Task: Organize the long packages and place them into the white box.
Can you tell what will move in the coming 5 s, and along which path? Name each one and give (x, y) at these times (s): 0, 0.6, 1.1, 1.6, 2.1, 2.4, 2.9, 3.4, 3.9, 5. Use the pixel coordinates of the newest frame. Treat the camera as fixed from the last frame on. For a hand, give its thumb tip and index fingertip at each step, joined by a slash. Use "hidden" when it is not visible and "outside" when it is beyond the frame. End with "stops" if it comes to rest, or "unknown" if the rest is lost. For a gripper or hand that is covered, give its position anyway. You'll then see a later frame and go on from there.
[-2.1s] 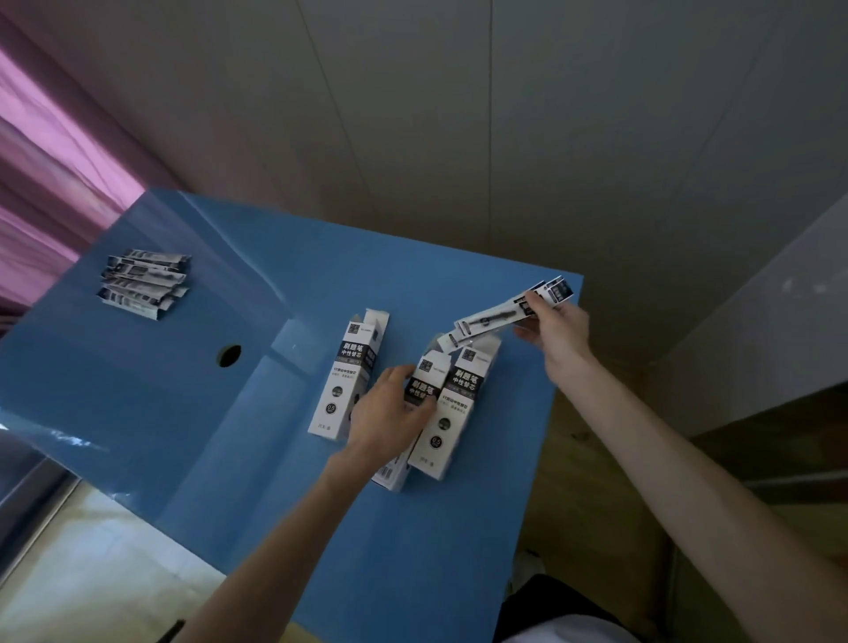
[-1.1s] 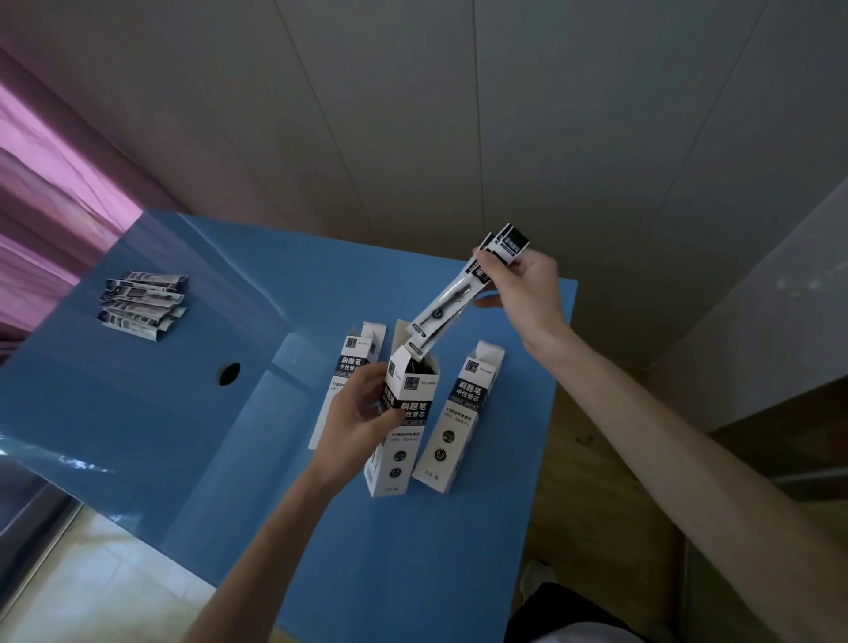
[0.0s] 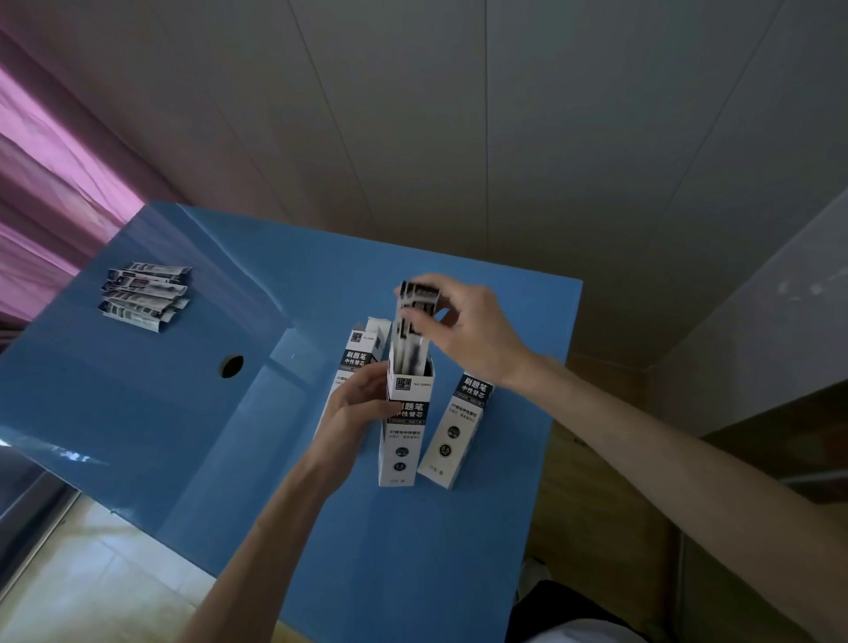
white carton with black band: (351, 370) (351, 370) (351, 370) (352, 378) (390, 374) (398, 375) (407, 383) stops
white carton with black band: (404, 422) (401, 413) (411, 396) (418, 397) (419, 380) (423, 387) (436, 395) stops
white carton with black band: (457, 424) (457, 424) (457, 424) (460, 420) (449, 404) (454, 402) (464, 402) stops
small bunch of long packages: (413, 327) (408, 349) hidden hidden hidden hidden hidden hidden hidden hidden
left hand: (394, 413)/(402, 372) (400, 396)/(403, 364) (416, 361)/(430, 354) (398, 394)/(383, 362) (427, 410)/(405, 364) (438, 415)/(399, 358) (289, 432)/(273, 377) (26, 444)/outside (46, 388)/(38, 343) (97, 331)/(115, 298)
right hand: (405, 308)/(403, 288) (417, 345)/(414, 341) (446, 352)/(452, 328) (469, 395)/(495, 350) (452, 388)/(470, 343) (458, 391)/(473, 345) (355, 380)/(377, 332) (151, 399)/(169, 347) (143, 350)/(131, 305) (123, 341)/(135, 318)

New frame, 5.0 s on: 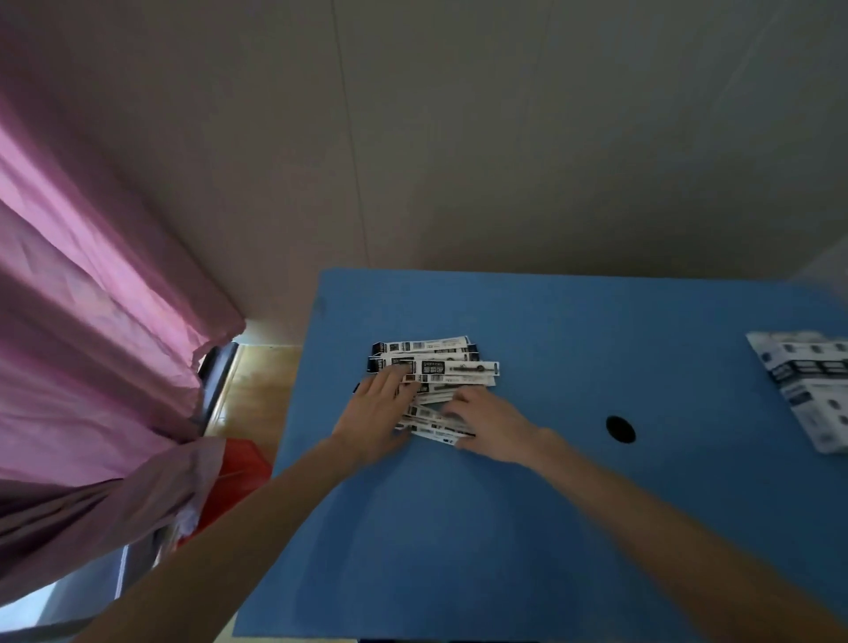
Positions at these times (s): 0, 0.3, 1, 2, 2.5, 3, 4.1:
large bunch of long packages: (429, 424) (428, 445) (414, 441) (424, 438) (442, 453) (501, 484) outside
left hand: (401, 441)/(410, 393) (409, 457)/(412, 424) (406, 460)/(395, 407) (398, 447)/(367, 392) (445, 437)/(423, 421) (501, 453)/(480, 464) outside
right hand: (455, 443)/(444, 410) (454, 463)/(448, 427) (436, 462)/(439, 408) (449, 465)/(462, 464) (424, 488)/(451, 469) (505, 516)/(514, 531) outside

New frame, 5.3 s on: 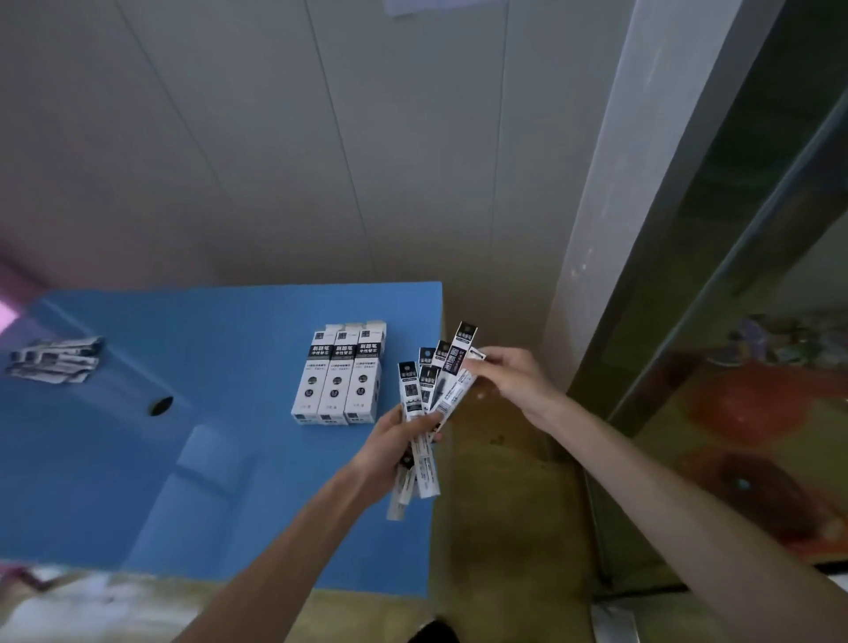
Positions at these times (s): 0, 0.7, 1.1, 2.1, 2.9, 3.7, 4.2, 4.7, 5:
white carton with black band: (366, 375) (366, 375) (366, 375) (366, 375) (366, 375) (367, 357) (366, 355) (366, 364) (366, 364)
large bunch of long packages: (424, 418) (400, 367) (370, 354) (344, 315) (307, 343) (370, 342) (366, 340) (333, 330) (321, 332)
few long black-tipped packages: hidden hidden hidden (343, 278) (376, 288) (377, 306) hidden hidden hidden
single long white package: hidden hidden (401, 331) (367, 304) hidden (391, 333) (385, 333) (354, 316) (341, 314)
left hand: (442, 419)/(441, 414) (412, 364)/(412, 359) (388, 352)/(385, 350) (361, 316)/(357, 334) (301, 314)/(311, 350) (378, 351)/(355, 344) (380, 351)/(354, 346) (354, 337)/(349, 338) (350, 337)/(342, 342)
right hand: (466, 365)/(461, 365) (420, 312)/(416, 313) (371, 306)/(383, 318) (340, 254)/(330, 256) (388, 264)/(385, 268) (374, 290)/(372, 288) (366, 323)/(366, 332) (361, 291)/(355, 297) (349, 280)/(350, 296)

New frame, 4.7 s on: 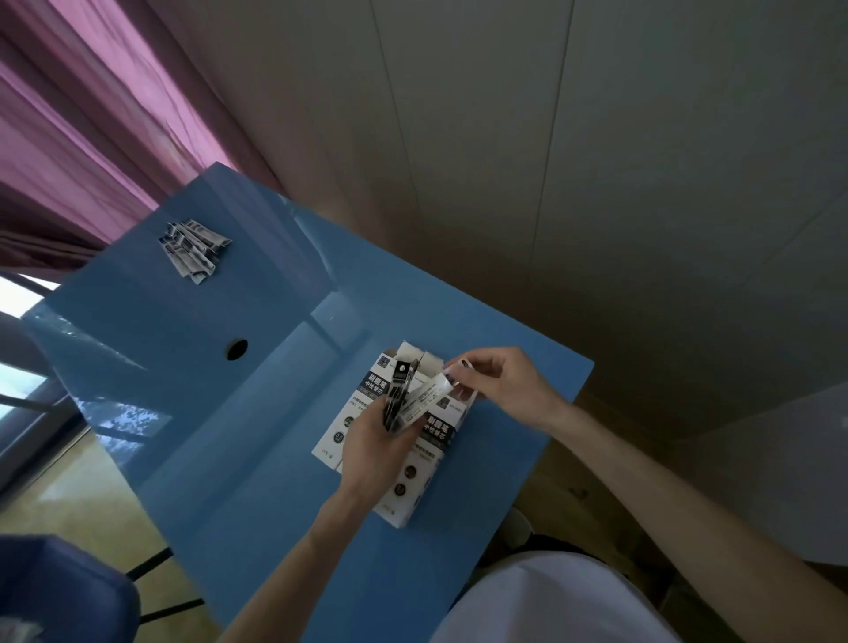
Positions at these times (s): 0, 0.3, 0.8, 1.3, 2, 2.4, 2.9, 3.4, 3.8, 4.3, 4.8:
white carton with black band: (424, 457) (424, 457) (424, 457) (424, 457) (424, 457) (421, 460) (433, 442) (429, 430) (428, 430) (426, 431) (429, 438)
large bunch of long packages: (399, 395) (382, 394) (338, 406) (353, 413) (399, 377) (417, 399) (423, 403) (412, 399) (411, 398) (411, 399) (416, 405)
single long white package: (431, 394) (413, 387) (417, 357) (404, 407) (434, 419) (477, 349) (480, 359) (446, 353) (451, 358) (446, 375) hidden
left hand: (420, 417)/(412, 418) (412, 421)/(402, 418) (378, 415)/(370, 418) (386, 394)/(387, 391) (435, 410)/(422, 403) (440, 418)/(420, 418) (452, 441)/(410, 383) (447, 428)/(404, 380) (447, 430)/(404, 379) (444, 432)/(406, 381) (447, 438)/(410, 387)
right hand: (453, 371)/(445, 370) (442, 354)/(437, 368) (451, 344)/(443, 344) (419, 435)/(414, 407) (432, 391)/(431, 374) (496, 327)/(496, 325) (484, 347)/(486, 343) (458, 350)/(460, 347) (451, 351)/(454, 362) (447, 373)/(444, 384) (448, 383)/(443, 385)

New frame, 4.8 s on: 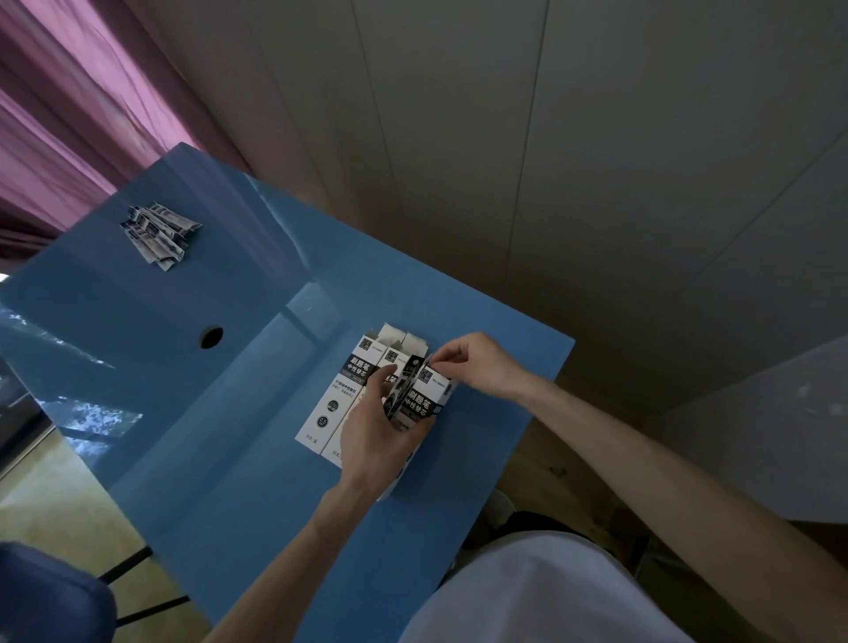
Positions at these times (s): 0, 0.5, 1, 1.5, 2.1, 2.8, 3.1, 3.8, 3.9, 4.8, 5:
white carton with black band: (374, 392) (374, 392) (374, 392) (374, 392) (374, 392) (384, 378) (383, 373) (366, 378) (364, 381) (372, 378) (376, 381)
white carton with black band: (415, 419) (408, 435) stops
large bunch of long packages: (401, 386) (393, 377) (377, 419) (387, 416) (333, 364) hidden hidden hidden hidden hidden hidden
few long white packages: hidden hidden hidden hidden (433, 324) (451, 314) (444, 295) (426, 291) (419, 297) (397, 334) (404, 344)
left hand: (433, 417)/(395, 368) (411, 392)/(407, 399) (407, 396)/(415, 413) (401, 405)/(411, 416) (353, 360)/(366, 372) (401, 387)/(382, 357) (398, 389)/(376, 355) (388, 394)/(366, 362) (387, 394)/(364, 361) (394, 386)/(374, 359) (398, 389)/(378, 360)
right hand: (433, 363)/(428, 366) (435, 358)/(434, 352) (403, 358)/(408, 354) (413, 368)/(413, 366) (454, 301)/(455, 308) (471, 293)/(468, 298) (463, 274)/(460, 280) (447, 262)/(442, 262) (438, 267)/(434, 267) (399, 323)/(400, 329) (393, 332)/(402, 341)

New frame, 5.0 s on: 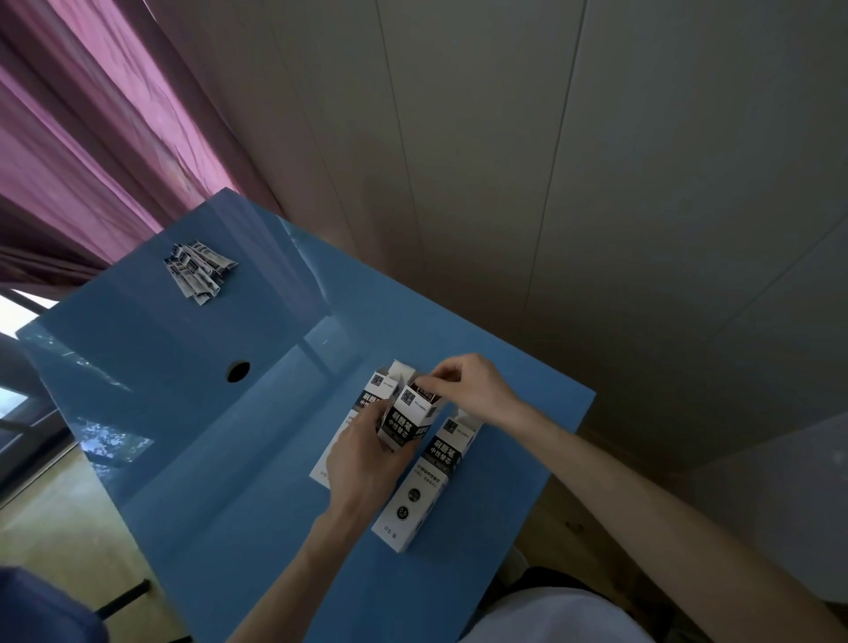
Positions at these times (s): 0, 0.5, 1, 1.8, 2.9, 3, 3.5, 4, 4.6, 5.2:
white carton with black band: (359, 416) (359, 416) (359, 416) (359, 416) (359, 416) (359, 416) (359, 416) (359, 416) (352, 431) (378, 428)
white carton with black band: (400, 427) (396, 431) (403, 438) (403, 441) (409, 426) (409, 427) (407, 422) (408, 422) (400, 437) (404, 448)
white carton with black band: (425, 481) (425, 481) (425, 481) (425, 481) (425, 481) (425, 481) (425, 481) (425, 481) (423, 465) (435, 461)
large bunch of long packages: hidden hidden hidden hidden (465, 366) (464, 362) (431, 375) hidden hidden hidden
left hand: (419, 434)/(401, 404) (417, 440)/(400, 405) (421, 443)/(407, 411) (417, 422)/(392, 402) (432, 420)/(413, 390) (433, 424)/(417, 396) (432, 417)/(415, 390) (435, 413)/(417, 389) (428, 491)/(391, 431) (422, 478)/(387, 417)
right hand: (416, 378)/(424, 386) (435, 359)/(427, 376) (433, 388)/(430, 406) (440, 379)/(432, 381) (494, 344)/(487, 357) (494, 340)/(487, 354) (429, 378)/(436, 396) (435, 371)/(435, 376) (448, 422)/(458, 400) (469, 436)/(491, 395)

